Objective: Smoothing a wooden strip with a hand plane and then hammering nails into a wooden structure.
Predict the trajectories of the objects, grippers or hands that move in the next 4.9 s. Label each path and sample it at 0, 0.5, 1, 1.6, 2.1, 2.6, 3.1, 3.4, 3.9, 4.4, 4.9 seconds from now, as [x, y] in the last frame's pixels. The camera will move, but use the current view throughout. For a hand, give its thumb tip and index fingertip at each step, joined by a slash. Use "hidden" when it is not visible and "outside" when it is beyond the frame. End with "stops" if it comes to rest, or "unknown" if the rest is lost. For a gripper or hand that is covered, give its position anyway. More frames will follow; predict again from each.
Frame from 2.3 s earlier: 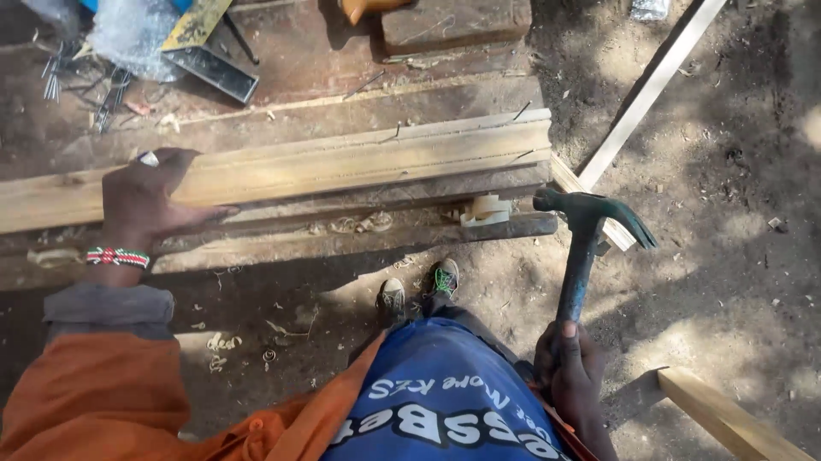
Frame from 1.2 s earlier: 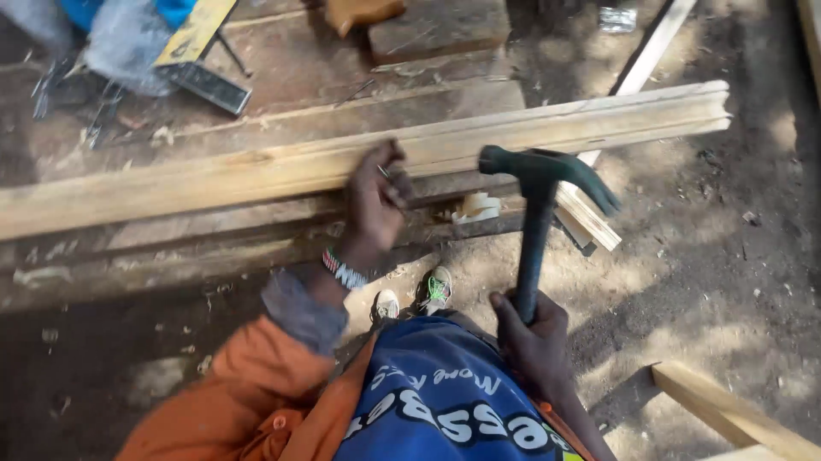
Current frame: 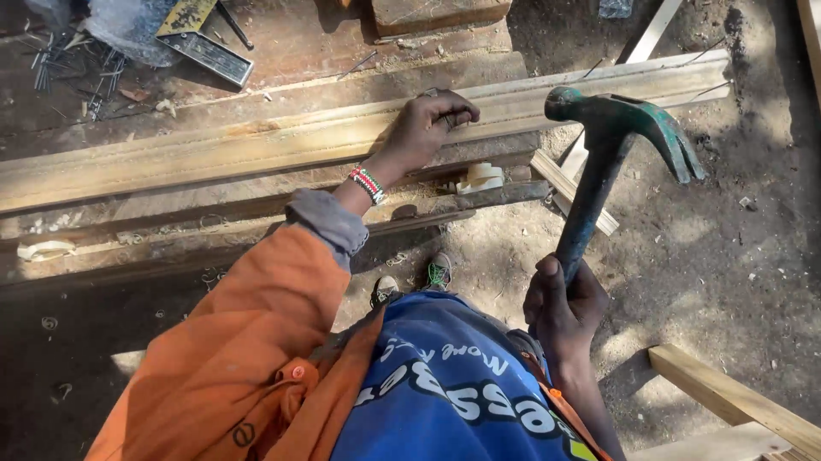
green claw hammer: [600, 166] [577, 178] [541, 168] [541, 152] [649, 152] [519, 170] [488, 199] [484, 203] [512, 207] [626, 116] [581, 142]
left hand: [470, 117]/[473, 120] [470, 124]/[474, 123] [471, 125]/[474, 124] [441, 137]/[469, 131] [422, 90]/[432, 67] [421, 88]/[428, 60] [364, 91]/[368, 74] [93, 101]/[95, 91] [90, 91]/[62, 91] [271, 69]/[275, 59] [445, 81]/[450, 87]
right hand: [552, 257]/[535, 280] [549, 265]/[533, 281] [533, 249]/[517, 268] [529, 247]/[527, 268] [565, 272]/[542, 285] [525, 244]/[530, 270] [501, 267]/[513, 305] [504, 266]/[515, 303] [526, 271]/[525, 303] [594, 242]/[571, 245] [570, 228]/[555, 260]

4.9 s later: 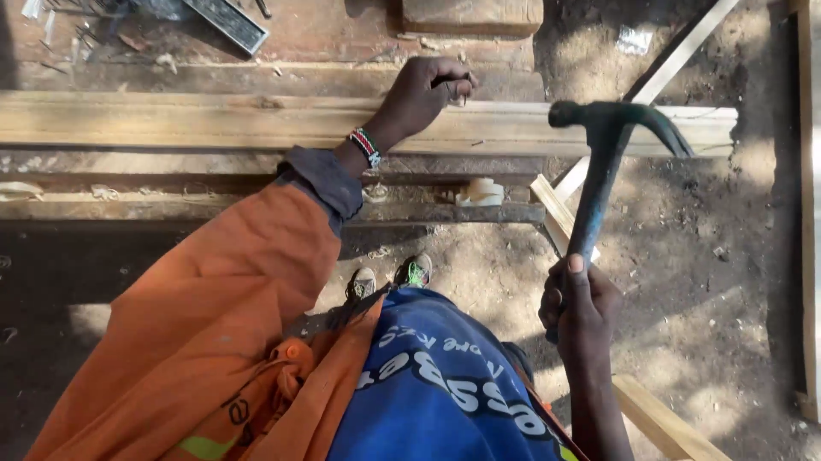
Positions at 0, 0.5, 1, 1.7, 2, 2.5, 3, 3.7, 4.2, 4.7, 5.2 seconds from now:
green claw hammer: [600, 173] [573, 117] [545, 97] [601, 51] [555, 118] [497, 214] [421, 198] [279, 162] [318, 184] [409, 221] [445, 253]
thin steel nail: hidden hidden hidden hidden hidden hidden hidden hidden hidden [135, 41] [223, 104]
left hand: [470, 84]/[474, 91] [469, 86]/[476, 87] [473, 93]/[481, 93] [421, 60]/[426, 34] [424, 57]/[419, 35] [428, 61]/[425, 37] [259, 84]/[267, 74] [161, 57]/[154, 44] [143, 59]/[130, 58] [129, 54]/[135, 46] [226, 92]/[226, 92]
right hand: [574, 257]/[552, 286] [578, 210]/[557, 233] [577, 176]/[578, 215] [613, 147]/[609, 200] [573, 201]/[567, 244] [487, 294]/[488, 326] [406, 280]/[404, 306] [237, 250]/[237, 255] [281, 273]/[287, 294] [375, 305]/[358, 305] [398, 328]/[383, 334]

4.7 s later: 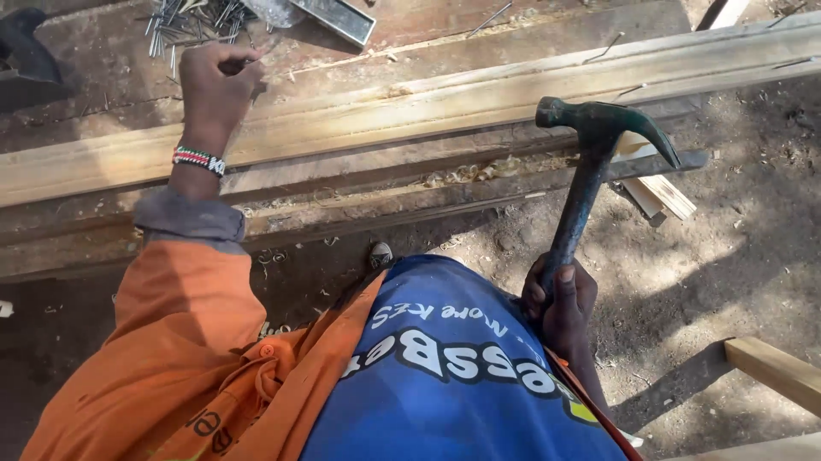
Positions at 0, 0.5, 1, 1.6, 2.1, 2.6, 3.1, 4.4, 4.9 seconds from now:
green claw hammer: [588, 173] [623, 204] [600, 192] [600, 168] [562, 148] [541, 149] [597, 104] [535, 201] [552, 192]
thin steel nail: [263, 51] [369, 90] [479, 104] [478, 102] [477, 105] [478, 110] stops
left hand: [259, 66]/[263, 56] [373, 76]/[373, 76] [482, 108]/[490, 107] [481, 105]/[486, 103] [482, 112]/[482, 110] [461, 113]/[480, 110] [438, 66]/[445, 35] [191, 31]/[179, 7] [158, 17]/[164, 12]
right hand: [567, 267]/[531, 274] [584, 292]/[555, 303] [568, 280]/[541, 298] [546, 270]/[531, 286] [540, 247]/[521, 273] [527, 242]/[525, 268] [571, 238]/[544, 267] [521, 279]/[504, 320] [526, 270]/[510, 311]

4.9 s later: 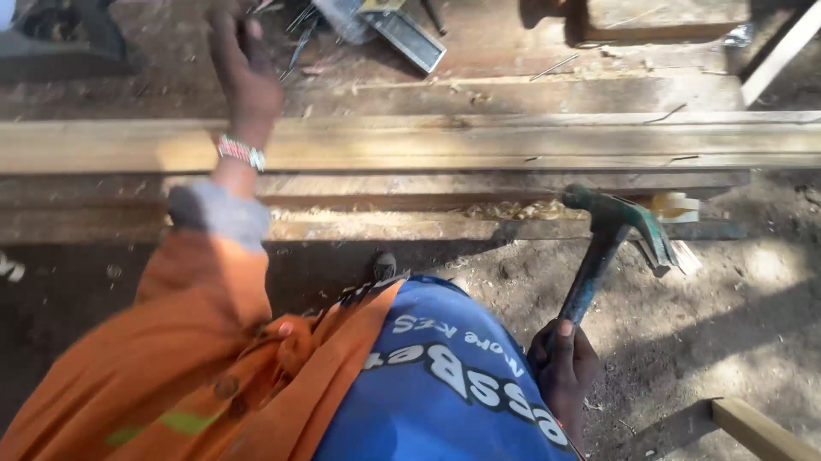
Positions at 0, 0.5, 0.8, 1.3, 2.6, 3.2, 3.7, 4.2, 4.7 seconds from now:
green claw hammer: [602, 250] [609, 233] [621, 204] [617, 103] [587, 249] [589, 248] [536, 234] [454, 241] [416, 209]
left hand: [245, 24]/[251, 20] [507, 97]/[518, 105] [511, 101]/[518, 102] [509, 102]/[512, 109] [288, 50]/[290, 46] [263, 50]/[268, 36] [362, 144]/[373, 145] [365, 155]/[367, 157] [368, 161]/[372, 163]
right hand: [567, 322]/[543, 358] [583, 312]/[562, 345] [603, 301]/[584, 320] [639, 188]/[622, 227] [547, 328]/[537, 363] [539, 325]/[523, 349] [501, 317]/[487, 340] [427, 320]/[422, 338] [405, 305]/[407, 327]

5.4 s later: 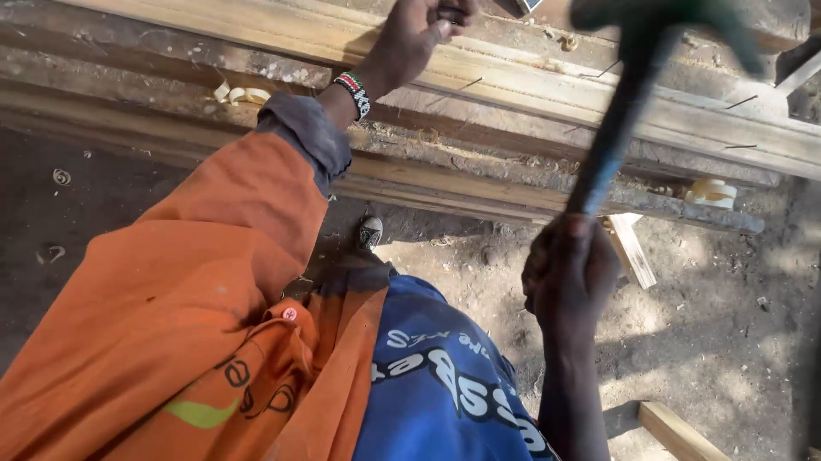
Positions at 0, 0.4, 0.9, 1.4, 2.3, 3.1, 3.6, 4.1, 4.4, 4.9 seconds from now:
green claw hammer: [629, 96] [545, 122] [530, 201] [470, 148] [537, 118] [530, 34] outside outside [521, 46] [486, 185]
thin steel nail: hidden hidden hidden hidden [457, 5] [468, 15] [469, 30] [598, 44] stops
left hand: [450, 23]/[472, 6] outside/[463, 0] outside outside outside [458, 10]/[445, 19] [445, 16]/[455, 16] outside outside [280, 58]/outside
right hand: [583, 218]/[548, 249] [529, 199]/[514, 235] [485, 265]/[469, 290] [418, 207]/[399, 231] [486, 184]/[467, 209] [519, 126]/[502, 164] [560, 70]/[547, 124] [590, 73]/[574, 100] [522, 121]/[537, 163] [449, 225]/[445, 251]

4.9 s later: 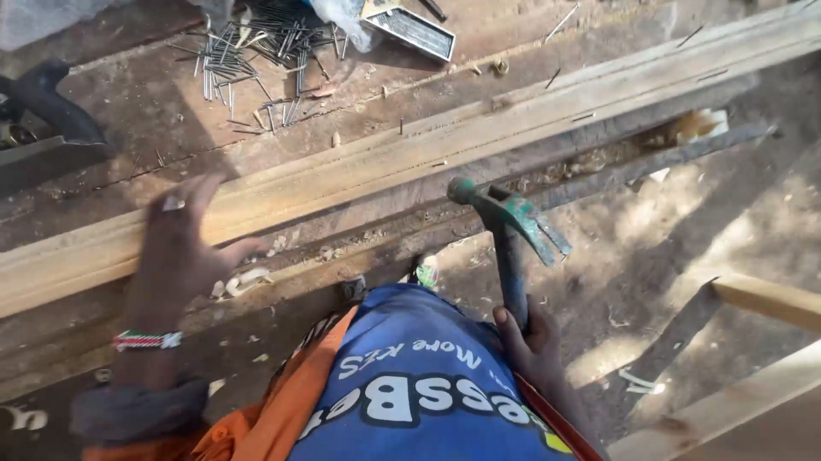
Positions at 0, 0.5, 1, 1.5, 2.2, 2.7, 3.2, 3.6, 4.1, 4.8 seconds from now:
green claw hammer: [507, 250] [516, 229] [519, 223] [533, 239] [554, 218] [529, 223] [499, 220] [545, 198] [566, 185] [478, 232]
long pale wooden strip: [404, 156] [370, 165] [311, 183] stops
left hand: [265, 249]/[235, 176] [337, 219]/[291, 156] [220, 66]/[230, 56] [205, 70]/[217, 66] [420, 156]/[440, 155] [433, 154]/[441, 158] [422, 156]/[440, 161] [420, 167]/[439, 164] [394, 125]/[413, 109] [342, 103]/[347, 90]
right hand: [498, 311]/[504, 327] [501, 299]/[499, 328] [505, 300]/[500, 323] [512, 311]/[503, 340] [517, 300]/[507, 306] [504, 301]/[491, 315] [492, 298]/[476, 309] [521, 309]/[504, 313] [542, 304]/[520, 308] [469, 311]/[462, 343]

